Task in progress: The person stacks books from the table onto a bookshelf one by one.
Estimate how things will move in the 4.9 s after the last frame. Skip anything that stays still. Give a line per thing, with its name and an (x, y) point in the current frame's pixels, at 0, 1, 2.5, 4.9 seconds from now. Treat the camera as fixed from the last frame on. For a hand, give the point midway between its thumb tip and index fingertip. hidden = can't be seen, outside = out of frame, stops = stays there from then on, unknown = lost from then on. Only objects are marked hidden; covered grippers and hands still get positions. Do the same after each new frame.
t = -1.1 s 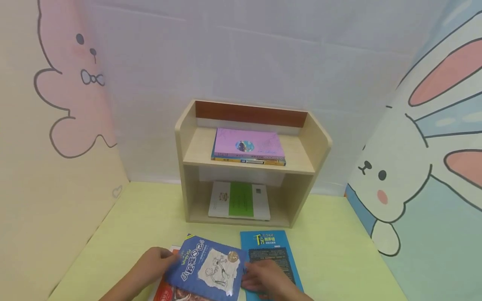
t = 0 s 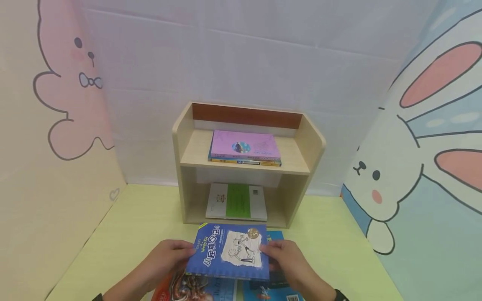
dark blue Wimpy Kid book: (230, 249) (241, 195) (238, 196) (238, 197)
orange and blue octopus book: (196, 287) (196, 287) (196, 287) (209, 270)
left hand: (196, 250) (209, 195) (212, 195) (168, 284)
right hand: (258, 248) (270, 192) (262, 195) unknown

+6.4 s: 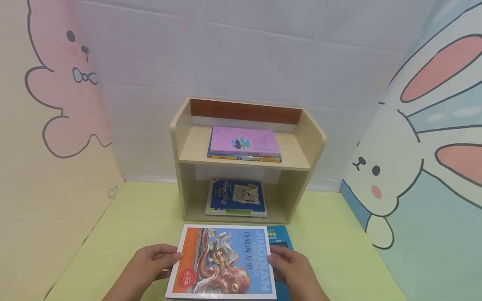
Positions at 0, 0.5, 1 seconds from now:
orange and blue octopus book: (224, 260) (235, 232) (243, 195)
left hand: (180, 254) (188, 228) (195, 191)
right hand: (267, 250) (280, 222) (286, 189)

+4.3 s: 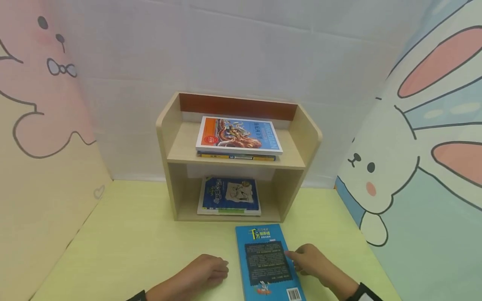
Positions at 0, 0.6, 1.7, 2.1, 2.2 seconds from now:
light blue book with black text panel: (267, 262) (250, 265) (243, 208) (238, 154) (238, 149)
right hand: (290, 254) (276, 273) (279, 211) (271, 158) (271, 156)

